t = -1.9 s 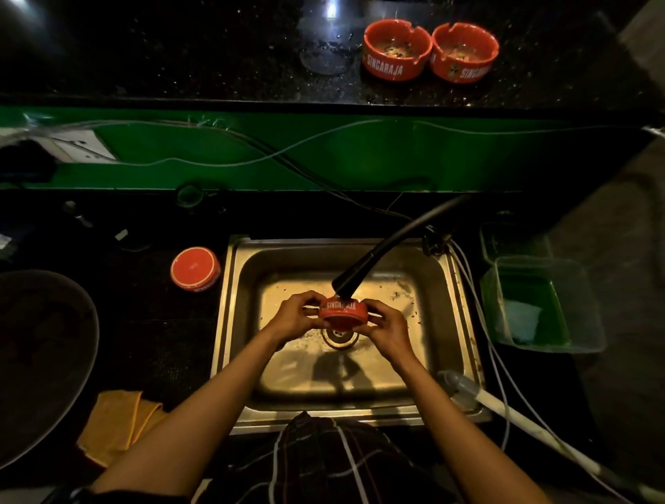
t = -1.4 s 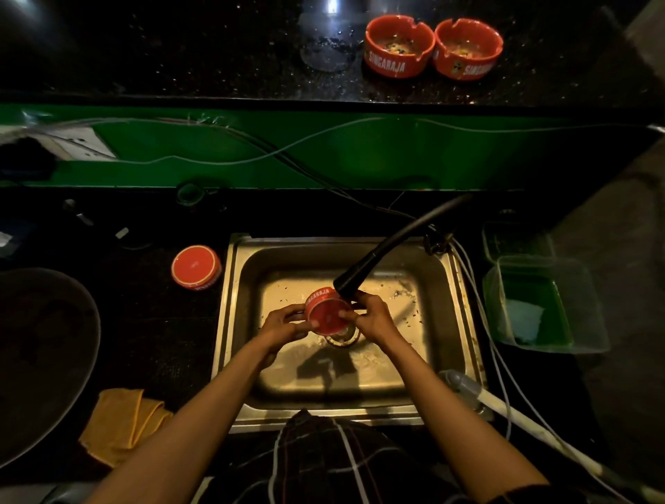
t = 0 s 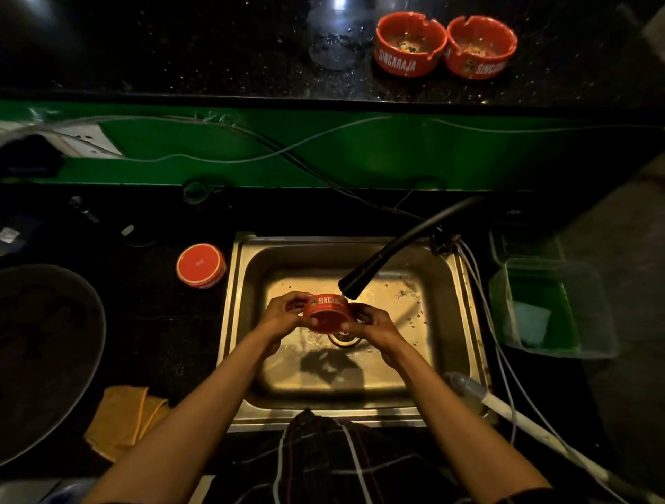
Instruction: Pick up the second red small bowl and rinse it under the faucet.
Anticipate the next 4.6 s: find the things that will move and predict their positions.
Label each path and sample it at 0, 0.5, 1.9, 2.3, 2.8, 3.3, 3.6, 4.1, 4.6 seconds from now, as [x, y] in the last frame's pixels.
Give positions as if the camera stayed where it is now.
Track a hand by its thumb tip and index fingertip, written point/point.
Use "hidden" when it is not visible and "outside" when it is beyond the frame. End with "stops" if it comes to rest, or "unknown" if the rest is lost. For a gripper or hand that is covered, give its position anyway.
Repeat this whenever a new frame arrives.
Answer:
small red ashtray bowl: [328, 313] [354, 316] [336, 325] [333, 316] [332, 325] [340, 336] [325, 353] [301, 356] [251, 356]
left hand: [316, 327]/[313, 300] [345, 318]/[338, 306] [327, 338]/[320, 320] [333, 332]/[321, 315] [328, 339]/[321, 332] [344, 370]/[328, 313] [336, 389]/[321, 321] [319, 383]/[289, 329] [271, 384]/[238, 331]
right hand: [343, 329]/[345, 309] [370, 307]/[365, 303] [343, 329]/[345, 308] [334, 308]/[342, 293] [339, 314]/[346, 306] [354, 331]/[354, 343] [332, 337]/[331, 338] [345, 344]/[341, 347] [310, 364]/[302, 370]

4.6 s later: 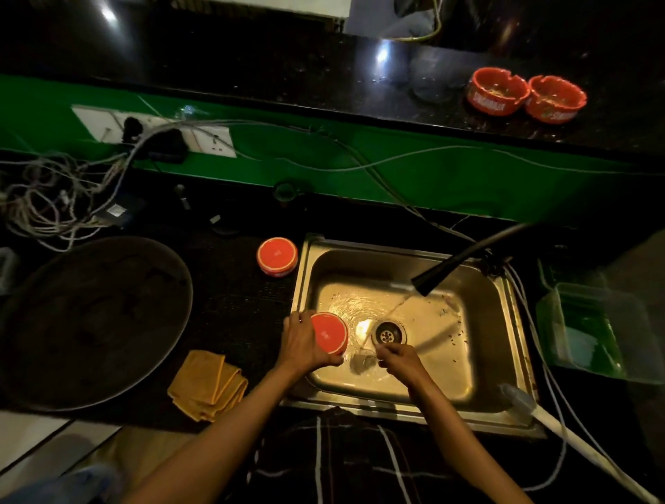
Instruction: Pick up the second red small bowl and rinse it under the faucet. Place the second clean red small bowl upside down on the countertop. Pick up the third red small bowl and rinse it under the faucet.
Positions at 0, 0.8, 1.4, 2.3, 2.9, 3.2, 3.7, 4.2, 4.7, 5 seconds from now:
small red ashtray bowl: [326, 335] [234, 263] [225, 256] stops
small red ashtray bowl: [497, 91] [497, 91] [497, 91] [497, 91] [492, 93] [490, 94] [493, 106] [457, 206] [408, 298] [389, 326]
left hand: [345, 361]/[314, 313] [242, 282]/[216, 245] [254, 269]/[226, 234] [476, 155]/[474, 133] [534, 105]/[483, 52] [530, 106]/[484, 54] [538, 125]/[496, 65] [500, 242]/[460, 172] [440, 307]/[406, 266] [377, 311]/[373, 308]
right hand: [377, 349]/[372, 353] [323, 315]/[324, 315] [332, 304]/[332, 302] [513, 208]/[515, 197] [530, 166]/[554, 131] [526, 173]/[548, 136] [534, 172]/[548, 134] [513, 208]/[491, 223] [442, 309]/[432, 311] [418, 331]/[410, 333]

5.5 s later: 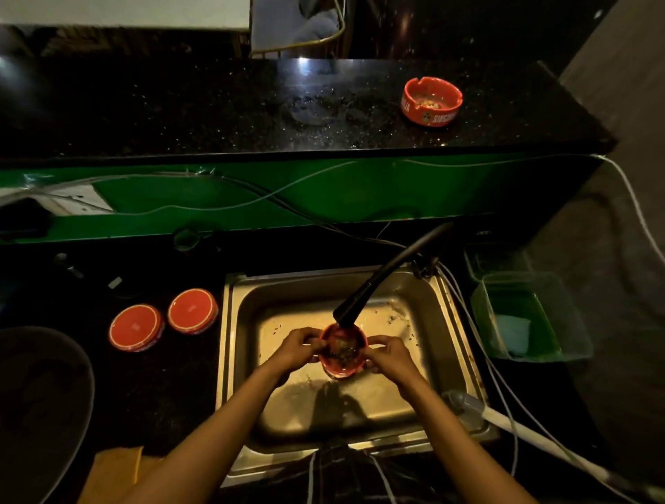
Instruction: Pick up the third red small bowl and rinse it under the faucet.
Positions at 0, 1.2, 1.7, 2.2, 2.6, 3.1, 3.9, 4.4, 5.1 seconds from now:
small red ashtray bowl: [342, 350] [351, 347] [335, 356] [344, 346] [326, 348] [355, 344] [337, 350] [349, 345] [348, 344]
left hand: [325, 346]/[327, 340] [337, 353]/[332, 347] [321, 338]/[317, 347] [327, 358]/[327, 342] [322, 347]/[310, 333] [336, 347]/[342, 352] [321, 348]/[314, 338] [338, 354]/[330, 338] [330, 335]/[332, 343]
right hand: [361, 352]/[363, 345] [364, 334]/[358, 330] [353, 360]/[349, 363] [357, 341]/[355, 328] [339, 357]/[330, 351] [367, 332]/[373, 344] [344, 353]/[343, 353] [361, 344]/[363, 330] [364, 332]/[360, 350]

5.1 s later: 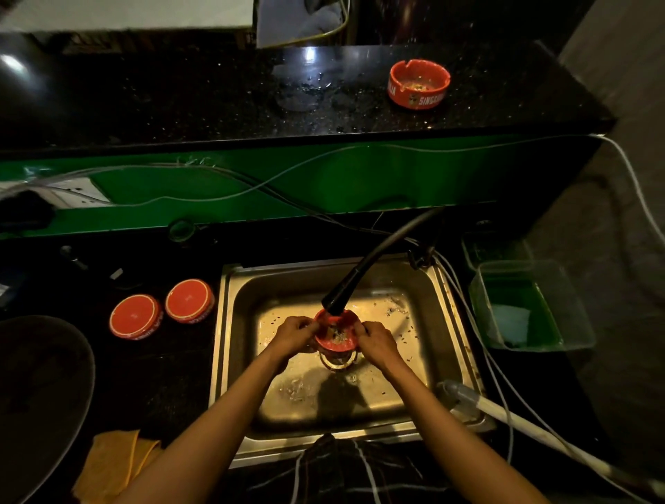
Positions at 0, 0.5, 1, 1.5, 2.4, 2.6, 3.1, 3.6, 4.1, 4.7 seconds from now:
small red ashtray bowl: [337, 331] [334, 331] [325, 338] [334, 334] [332, 346] [338, 339] [321, 335] [317, 329] [339, 334] [312, 322]
left hand: [320, 322]/[322, 331] [329, 322]/[313, 315] [310, 346]/[314, 331] [322, 331]/[317, 337] [315, 352]/[319, 337] [319, 352]/[320, 334] [311, 347]/[311, 324] [309, 327]/[303, 320] [331, 339]/[326, 319] [300, 320]/[300, 318]
right hand: [355, 320]/[352, 338] [335, 332]/[339, 337] [332, 338]/[341, 325] [346, 320]/[346, 336] [343, 353]/[341, 329] [349, 351]/[349, 324] [339, 326]/[337, 340] [329, 339]/[335, 320] [351, 345]/[357, 323] [325, 325]/[323, 335]

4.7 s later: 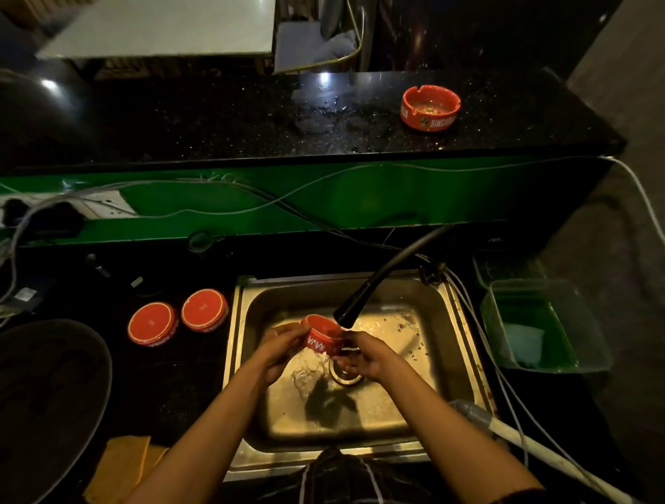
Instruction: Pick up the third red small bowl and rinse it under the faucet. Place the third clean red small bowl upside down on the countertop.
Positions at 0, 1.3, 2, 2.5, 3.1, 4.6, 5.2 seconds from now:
small red ashtray bowl: [322, 335] [333, 346] [333, 346] [324, 352] [324, 376] [149, 373] [142, 374]
left hand: [310, 332]/[310, 330] [323, 336]/[320, 335] [329, 343]/[320, 339] [312, 349]/[313, 360] [338, 409]/[302, 352] [168, 393]/[122, 361] [171, 386]/[126, 350]
right hand: [335, 338]/[332, 348] [346, 353]/[343, 359] [346, 347]/[347, 330] [332, 334]/[336, 345] [339, 369]/[338, 378] [253, 389]/[255, 389] [253, 391]/[254, 392]

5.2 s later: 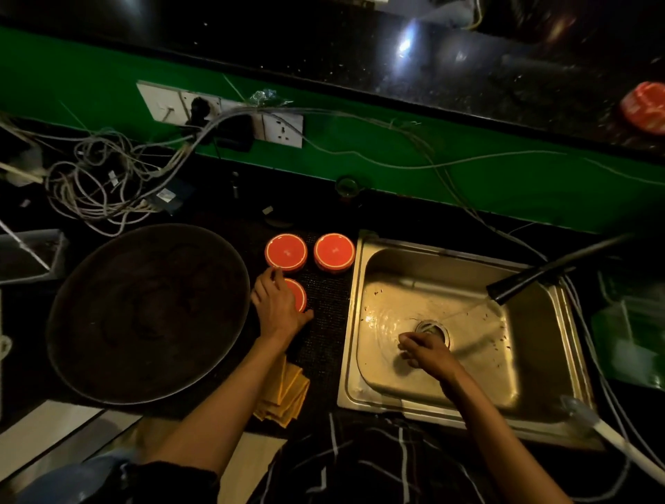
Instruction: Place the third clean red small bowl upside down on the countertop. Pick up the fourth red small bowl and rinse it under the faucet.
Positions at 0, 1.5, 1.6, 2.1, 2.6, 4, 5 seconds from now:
small red ashtray bowl: [645, 107] [645, 107] [645, 107] [635, 112] [622, 173] [460, 333] [467, 321]
left hand: [315, 315]/[277, 272] outside/[659, 110] outside/[660, 88] outside/[659, 65] outside [465, 330]/[458, 327] [462, 311]/[466, 312]
right hand: [402, 340]/[398, 340] outside outside outside outside [490, 333]/[484, 337] [499, 320]/[507, 322]

